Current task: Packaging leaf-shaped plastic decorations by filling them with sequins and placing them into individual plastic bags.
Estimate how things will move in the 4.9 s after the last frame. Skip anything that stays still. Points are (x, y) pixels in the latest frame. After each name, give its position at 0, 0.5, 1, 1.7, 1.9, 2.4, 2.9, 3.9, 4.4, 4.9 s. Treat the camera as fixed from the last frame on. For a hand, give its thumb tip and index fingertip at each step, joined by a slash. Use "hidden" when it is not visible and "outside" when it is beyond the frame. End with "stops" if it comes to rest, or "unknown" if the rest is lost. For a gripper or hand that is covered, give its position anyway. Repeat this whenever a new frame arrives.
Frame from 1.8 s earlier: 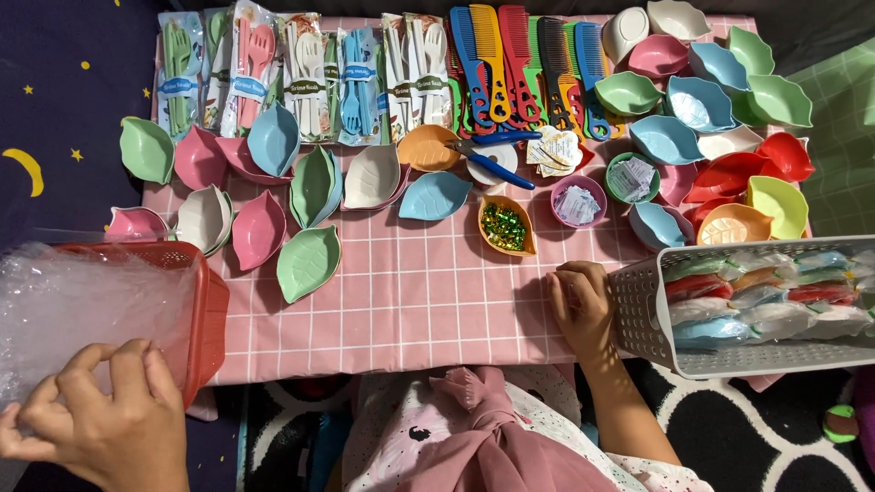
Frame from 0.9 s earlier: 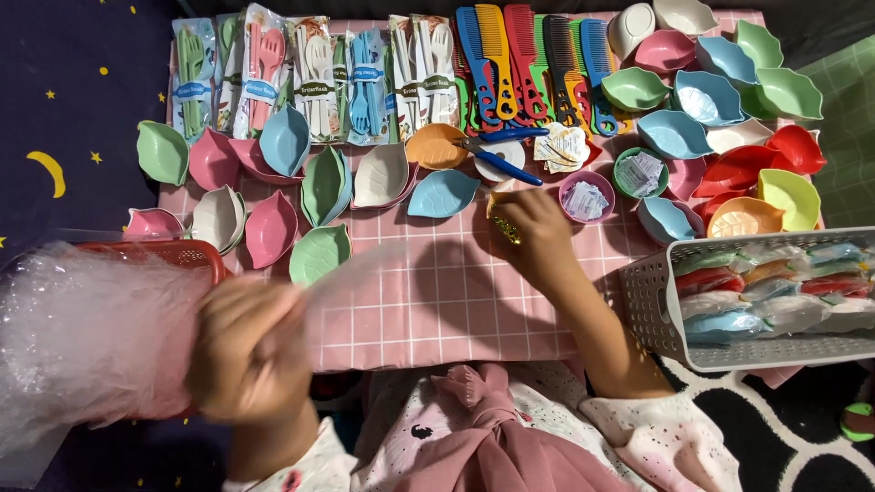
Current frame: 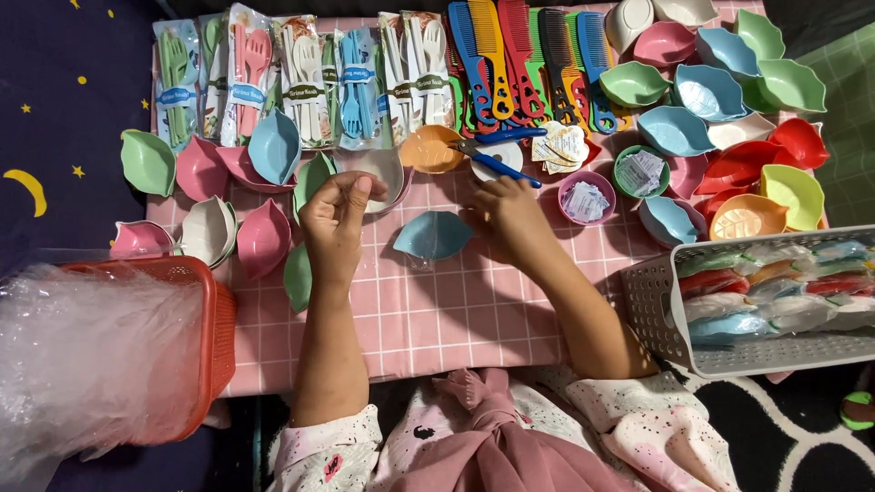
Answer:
blue leaf-shaped dish: (433, 235) (440, 241) (535, 148) (508, 182) (494, 203) (482, 237) (475, 241) stops
clear plastic bag: (396, 219) (422, 236) (417, 269) (435, 270) (451, 271) (460, 267) (459, 265) (462, 256) stops
blue leaf-shaped dish: (675, 130) (675, 130) (675, 130) (675, 130) (675, 130) (675, 130) (675, 130) (675, 130) (687, 134) (699, 145)
left hand: (363, 178)/(377, 183) (389, 186)/(399, 188) (438, 224)/(436, 222) (446, 223)/(449, 224) (459, 231)/(463, 227) (467, 224)/(475, 211) (458, 212)/(470, 207) stops
right hand: (464, 221)/(469, 210) (467, 218)/(470, 217) (587, 134)/(586, 128) (540, 157)/(540, 152) (517, 173)/(514, 169) (498, 202)/(493, 197) (489, 213)/(483, 201) (550, 167)/(545, 149) (639, 163)/(651, 155) (659, 148)/(663, 137)

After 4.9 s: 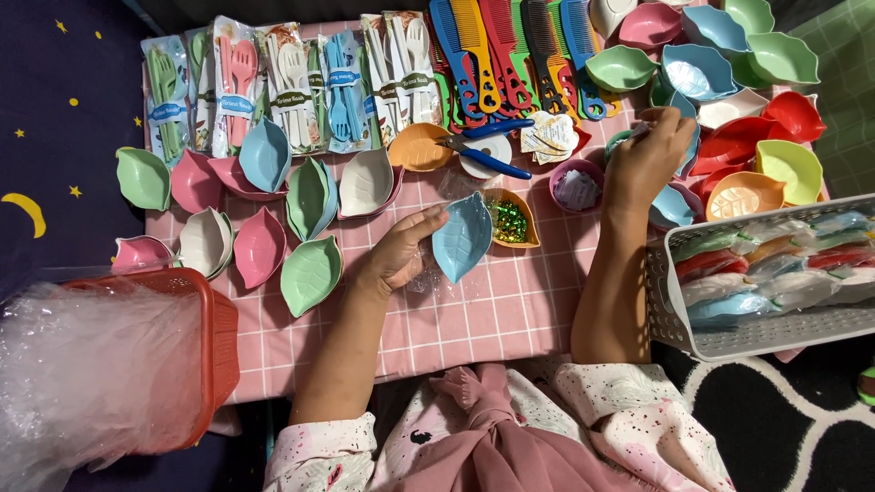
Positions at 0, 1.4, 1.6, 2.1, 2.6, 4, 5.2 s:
clear plastic bag: (455, 249) (459, 246) (460, 247) (464, 251) (462, 247) (458, 232) (449, 227)
small white paper label: hidden (556, 145) (525, 163) (506, 161) (491, 180) (460, 232) (447, 234)
left hand: (443, 214)/(456, 209) (448, 217)/(462, 207) (449, 219)/(461, 207) (457, 227)/(468, 211) (454, 223)/(464, 206) (433, 207)/(446, 192) (423, 200)/(447, 185)
right hand: (645, 131)/(647, 121) (566, 141)/(568, 117) (524, 157)/(534, 132) (498, 145)/(509, 130) (490, 163)/(493, 148) (478, 170)/(475, 153) (465, 193)/(467, 189)

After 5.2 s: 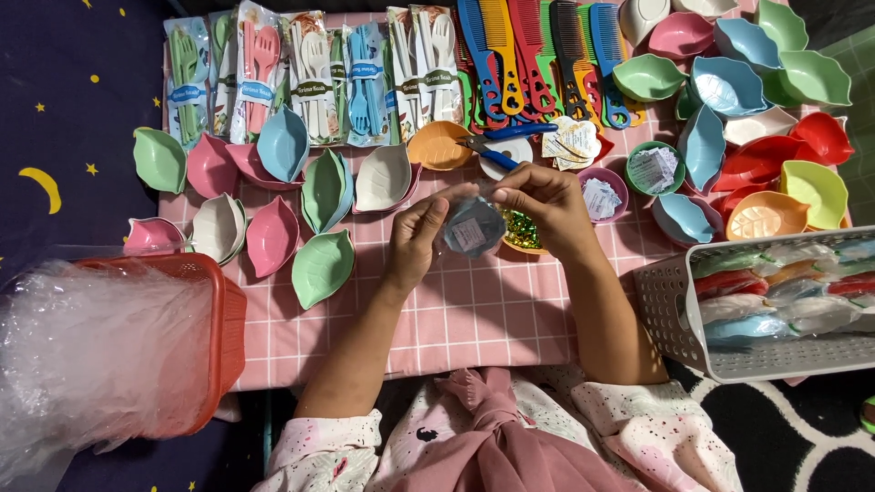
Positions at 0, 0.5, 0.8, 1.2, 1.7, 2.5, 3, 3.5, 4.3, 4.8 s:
blue leaf-shaped dish: (473, 228) (469, 254) (473, 277) (470, 267) (470, 266) (471, 273) (478, 258) (479, 260) (482, 272) (487, 273)
clear plastic bag: (470, 228) (468, 250) (469, 271) (467, 263) (464, 264) (469, 269) (477, 254) (480, 253) (481, 266) (486, 266)
small white paper label: (468, 235) (458, 263) (459, 281) (452, 273) (453, 274) (456, 279) (465, 270) (468, 274) (474, 279) (481, 280)
left hand: (447, 200)/(471, 185) (461, 212)/(481, 214) (483, 235)/(498, 241) (471, 233)/(488, 226) (477, 220)/(482, 218) (487, 234)/(480, 221) (477, 224)/(478, 221) (475, 226)/(480, 219) (471, 232)/(473, 230) (478, 240)/(479, 235)
right hand: (489, 194)/(491, 191) (498, 197)/(497, 166) (489, 228)/(480, 212) (499, 215)/(484, 215) (487, 231)/(478, 187) (491, 232)/(486, 227) (486, 225)/(487, 212) (487, 223)/(483, 225) (485, 221)/(479, 212) (480, 218)/(479, 202)

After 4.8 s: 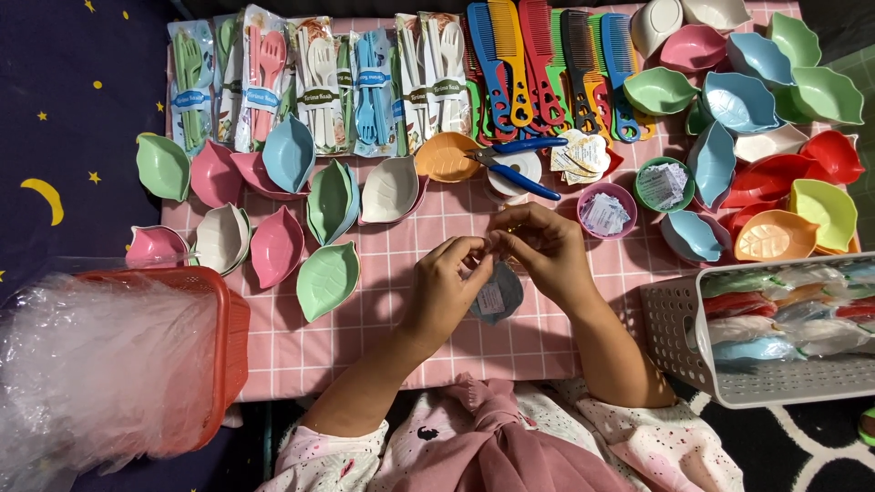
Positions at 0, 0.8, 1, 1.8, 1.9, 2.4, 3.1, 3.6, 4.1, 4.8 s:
blue leaf-shaped dish: (496, 291) (473, 275) (474, 273) (469, 272) (468, 272) (462, 265) (451, 256) (461, 257) (461, 263) (475, 313)
clear plastic bag: (495, 284) (475, 271) (476, 269) (472, 270) (471, 269) (466, 261) (457, 253) (464, 255) (463, 261) (471, 308)
small white paper label: (489, 298) hidden hidden hidden hidden hidden hidden hidden hidden (455, 326)
left hand: (487, 256)/(488, 252) (470, 236)/(472, 230) (476, 242)/(474, 228) (470, 244)/(467, 240) (466, 241)/(465, 240) (470, 238)/(471, 233) (471, 238)/(467, 236) (478, 246)/(473, 231) (476, 255)/(464, 234) (496, 258)/(514, 264)
right hand: (490, 235)/(489, 220) (476, 249)/(473, 244) (480, 243)/(478, 237) (483, 245)/(481, 219) (481, 245)/(480, 232) (478, 243)/(472, 237) (479, 242)/(479, 235) (478, 239)/(476, 231) (478, 244)/(473, 235) (508, 265)/(502, 261)

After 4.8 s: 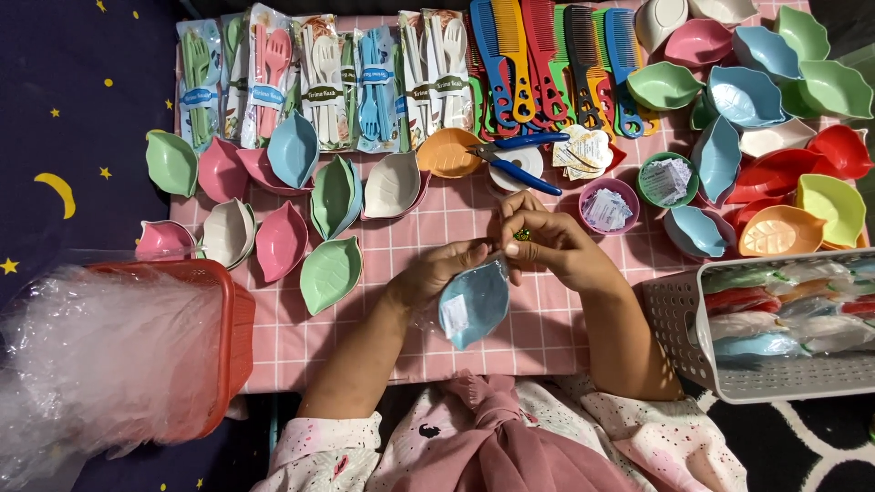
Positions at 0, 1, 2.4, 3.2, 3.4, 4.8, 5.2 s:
blue leaf-shaped dish: (474, 303) (475, 281) (468, 276) (470, 279) (470, 279) (475, 280) (473, 272)
clear plastic bag: (470, 298) (470, 281) (464, 276) stops
small white paper label: (454, 316) (460, 296) stops
gold twist tie: hidden hidden hidden hidden hidden (518, 216) (496, 223)
left hand: (495, 248)/(513, 255) (489, 232)/(500, 260) (470, 221)/(484, 249) (474, 225)/(490, 254) (476, 224)/(490, 253) (487, 228)/(501, 256) (481, 222)/(495, 243)
right hand: (507, 256)/(501, 252) (504, 226)/(498, 217) (535, 220)/(530, 210) (532, 232)/(529, 226) (532, 229)/(529, 221) (530, 226)/(524, 214) (502, 239)/(494, 213)

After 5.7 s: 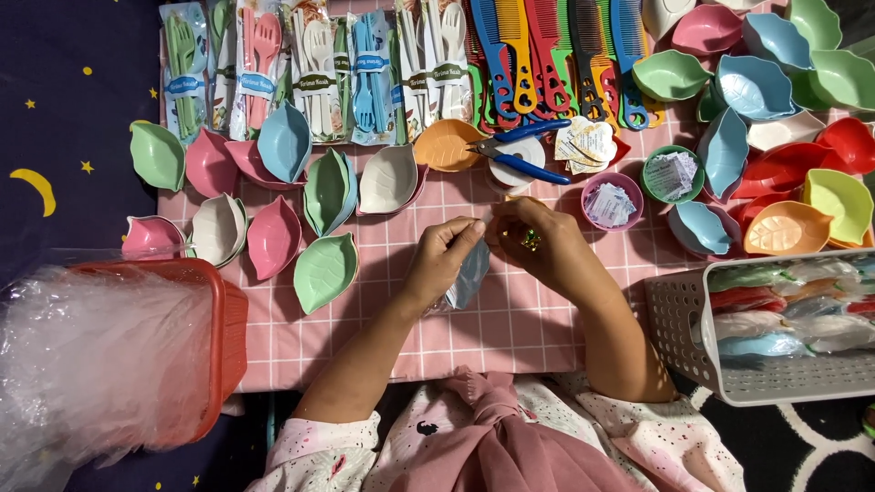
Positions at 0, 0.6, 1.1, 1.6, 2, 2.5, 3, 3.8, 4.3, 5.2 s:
blue leaf-shaped dish: (468, 275) (468, 278) (463, 278) (464, 278) (463, 265) (448, 254) (456, 255) (496, 263) (494, 260) (479, 264)
clear plastic bag: (465, 275) (464, 278) (459, 278) (462, 275) (464, 261) (456, 247) (459, 249) (492, 263) (492, 260) (476, 262)
small white paper label: (455, 294) (452, 294) (447, 293) (448, 292) hidden hidden hidden hidden hidden (479, 272)
gold twist tie: (492, 228) (492, 241) (495, 234) (502, 246) (495, 242) (489, 233) (473, 232) hidden hidden hidden
left hand: (483, 227)/(494, 245) (476, 227)/(488, 250) (473, 231)/(488, 253) (482, 233)/(493, 256) (480, 238)/(491, 256) (474, 236)/(484, 249) (465, 228)/(480, 236) (475, 229)/(477, 244) (471, 230)/(480, 223) (473, 231)/(474, 230)
right hand: (495, 243)/(490, 218) (487, 252)/(496, 247) (495, 245)/(503, 240) (491, 259)/(495, 251) (499, 240)/(493, 240) (495, 237)/(489, 234) (502, 230)/(506, 226) (474, 238)/(483, 239) (482, 229)/(484, 231) (474, 234)/(474, 226)

